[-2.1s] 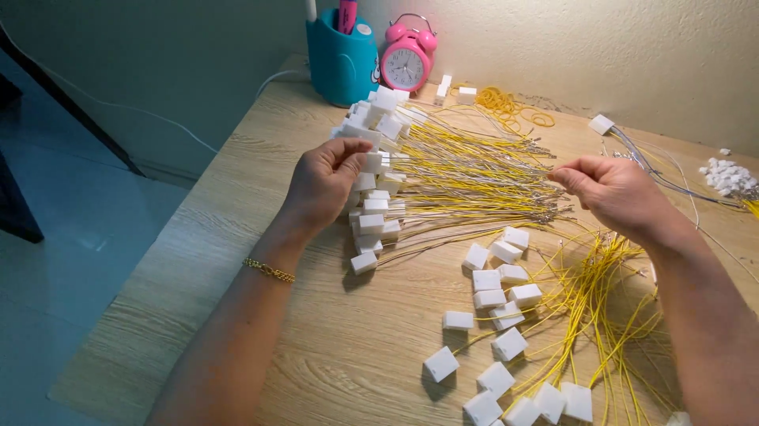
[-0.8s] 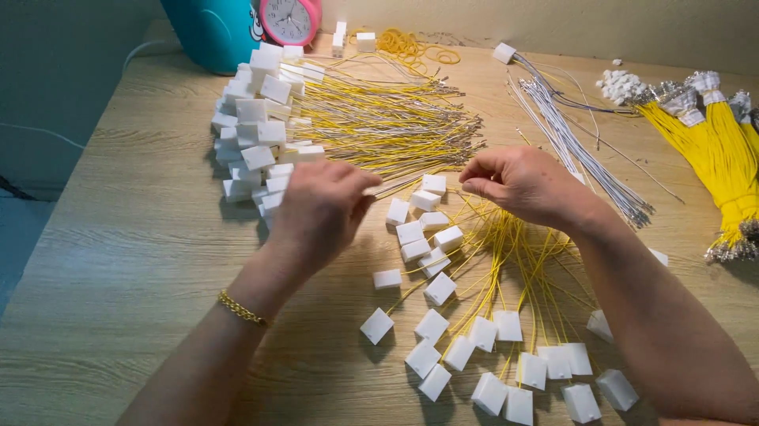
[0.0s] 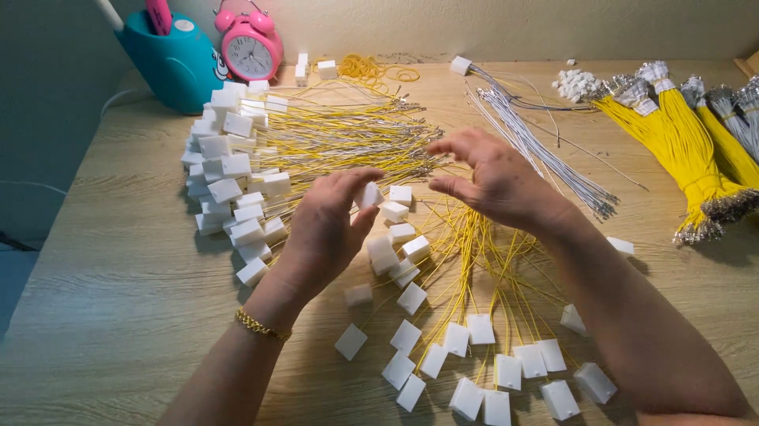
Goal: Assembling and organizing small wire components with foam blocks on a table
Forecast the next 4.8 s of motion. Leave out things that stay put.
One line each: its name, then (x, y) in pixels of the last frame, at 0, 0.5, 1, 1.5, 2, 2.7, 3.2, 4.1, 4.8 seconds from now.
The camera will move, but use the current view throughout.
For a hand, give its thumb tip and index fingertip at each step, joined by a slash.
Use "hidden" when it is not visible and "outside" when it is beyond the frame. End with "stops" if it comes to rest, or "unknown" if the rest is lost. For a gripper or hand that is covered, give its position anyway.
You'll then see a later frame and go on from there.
white block with yellow wire: (369, 195) (330, 205) (348, 225) (334, 218) (327, 218) (327, 220) (326, 219) (338, 227) (334, 225)
left hand: (373, 211)/(383, 172) (336, 225)/(330, 180) (355, 240)/(350, 211) (326, 221)/(329, 208) (316, 229)/(320, 202) (323, 237)/(321, 210) (317, 224)/(322, 205) (327, 232)/(333, 214) (321, 228)/(326, 206)
right hand: (430, 180)/(425, 154) (456, 168)/(448, 177) (492, 159)/(487, 158) (501, 161)/(492, 152) (508, 193)/(500, 194) (531, 165)/(528, 156) (509, 182)/(500, 180) (506, 72)/(501, 86) (388, 185)/(378, 184)

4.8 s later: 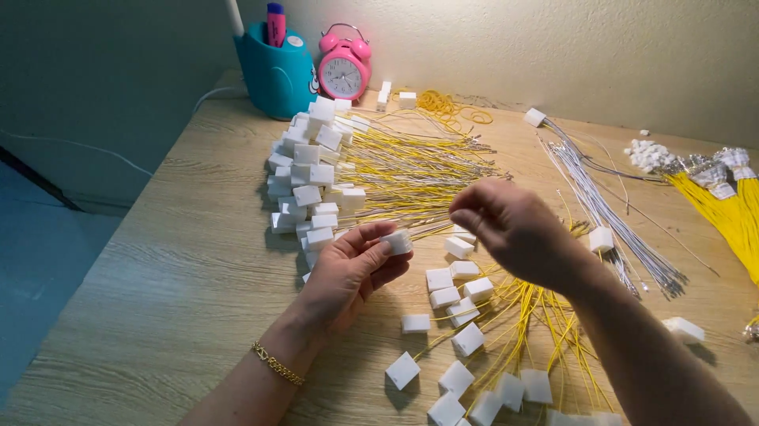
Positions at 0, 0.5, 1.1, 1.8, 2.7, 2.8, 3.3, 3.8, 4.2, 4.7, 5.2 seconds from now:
white block with yellow wire: (397, 243) (390, 239) (390, 236) (394, 238) (399, 245) (400, 246) (405, 249) (403, 249) (402, 250) (398, 245) (397, 258)
thin white wire: (444, 215) (419, 225) (419, 223) (415, 229) (414, 236) (414, 236) (419, 237) (417, 238) (416, 239) (432, 220) (414, 237)
left hand: (386, 243)/(392, 223) (380, 239)/(386, 221) (380, 236)/(387, 218) (384, 237)/(392, 222) (391, 244)/(399, 227) (392, 244)/(398, 227) (398, 248)/(405, 231) (395, 246)/(403, 229) (394, 246)/(403, 231) (390, 242)/(400, 227) (397, 240)/(406, 241)
right hand: (461, 215)/(450, 212) (437, 220)/(435, 227) (438, 218)/(438, 224) (429, 231)/(428, 234) (421, 235)/(427, 240) (419, 236)/(426, 240) (425, 236)/(427, 241) (422, 237)/(424, 239) (421, 239)/(426, 241) (455, 215)/(453, 219) (429, 232)/(425, 232)

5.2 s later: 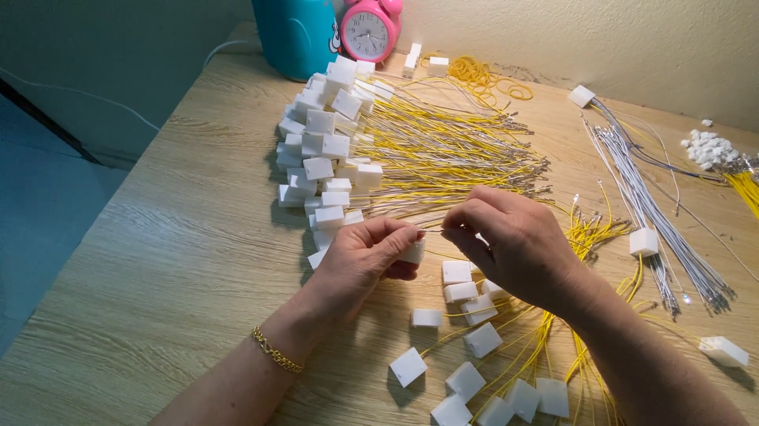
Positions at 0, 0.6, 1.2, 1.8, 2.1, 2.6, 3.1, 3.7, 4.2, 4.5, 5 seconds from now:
thin white wire: (433, 228) (430, 235) (427, 240) (427, 246) (426, 246) (426, 245) (426, 245) (420, 242) (424, 238) (419, 236) (421, 232)
left hand: (413, 230)/(422, 231) (417, 236)/(420, 236) (424, 242)/(420, 239) (425, 251)/(422, 249) (426, 248)/(422, 247) (425, 246)/(422, 247) (423, 247)/(420, 248) (415, 244)/(415, 248) (419, 238)/(418, 246) stops
right hand: (451, 225)/(446, 226) (443, 235)/(442, 241) (440, 237)/(430, 240) (435, 244)/(443, 255) (437, 246)/(440, 254) (438, 248)/(442, 254) (439, 248)/(439, 254) (430, 247)/(432, 253) (435, 235)/(428, 231) (431, 242)/(420, 237) (429, 241)/(422, 240)

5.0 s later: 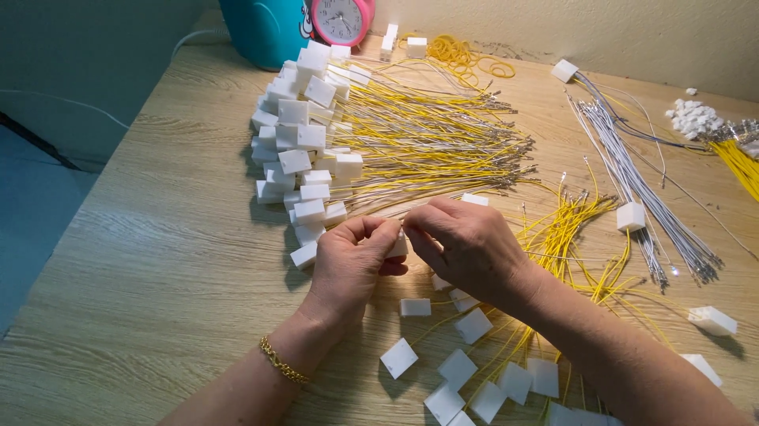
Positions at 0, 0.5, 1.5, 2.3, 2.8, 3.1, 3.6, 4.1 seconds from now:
white block with yellow wire: (397, 246) (383, 235) (399, 226) (409, 234) stops
thin white wire: (402, 219) (405, 205) (427, 220) (428, 229) (423, 220) stops
left hand: (401, 225)/(401, 232) (383, 211)/(386, 216) (382, 220)/(400, 200) (398, 229)/(411, 208) (391, 226)/(406, 203) (395, 227)/(409, 203) (390, 223)/(404, 201) (394, 225)/(412, 205)
right hand: (411, 227)/(403, 227) (430, 209)/(420, 204) (446, 223)/(446, 230) (435, 226)/(440, 237) (433, 221)/(426, 226) (430, 219)/(429, 223) (431, 216)/(427, 219) (431, 220)/(431, 225)

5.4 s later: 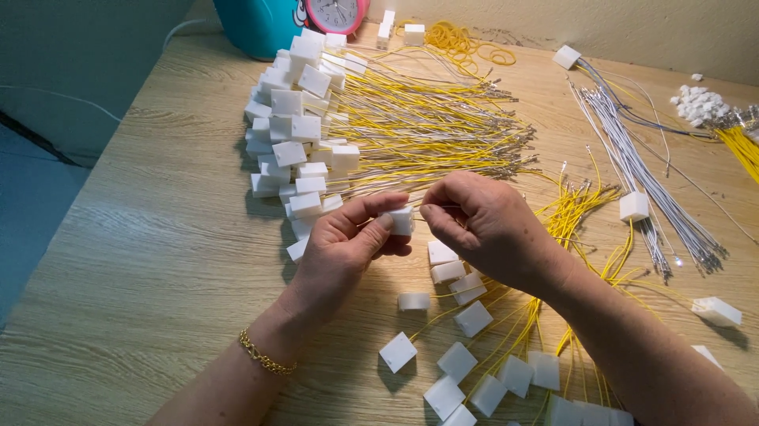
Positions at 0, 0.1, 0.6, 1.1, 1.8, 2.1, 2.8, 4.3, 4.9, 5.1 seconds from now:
white block with yellow wire: (398, 220) (396, 217) (294, 134) (304, 132) (306, 141) stops
white block with yellow wire: hidden hidden (441, 195) (441, 195) (441, 195) (447, 184) (526, 122) (405, 217) (411, 227) (411, 227)
thin white wire: (419, 209) (415, 206) (421, 143) (406, 137) hidden hidden hidden hidden hidden hidden
left hand: (387, 219)/(404, 197) (384, 213)/(399, 192) (286, 140)/(291, 115) (289, 135)/(290, 122) (342, 158)/(344, 124) (435, 198)/(448, 147) (591, 166)/(596, 100) (396, 225)/(408, 204) (404, 229)/(415, 211) (404, 231)/(417, 211)
right hand: (427, 206)/(423, 207) (425, 206)/(418, 200) (539, 150)/(522, 154) (490, 140)/(490, 139) (481, 213)/(487, 206) (487, 190)/(494, 192) (565, 212)/(552, 208) (645, 127)/(637, 129) (605, 120)/(606, 138) (617, 118)/(613, 134)

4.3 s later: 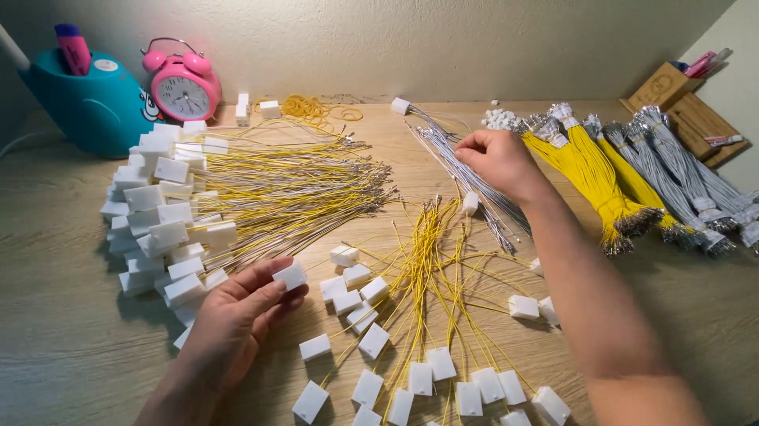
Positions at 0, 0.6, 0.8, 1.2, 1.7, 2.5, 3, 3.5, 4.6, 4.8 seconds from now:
white block with yellow wire: (291, 276) (299, 283) (300, 283) (300, 284) (297, 284) (300, 292) (292, 279) stops
thin white wire: hidden hidden hidden (474, 177) (456, 178) (328, 261) (314, 260) (317, 268) (313, 270) (312, 270)
right hand: (459, 154)/(456, 155) (441, 151)/(445, 165) (447, 149)/(449, 161) (450, 148)/(455, 160) (431, 140)/(412, 135) (342, 252)/(337, 249) (326, 250)/(325, 253) (333, 259)/(334, 259) (319, 265)/(325, 267) (319, 267)/(327, 266)

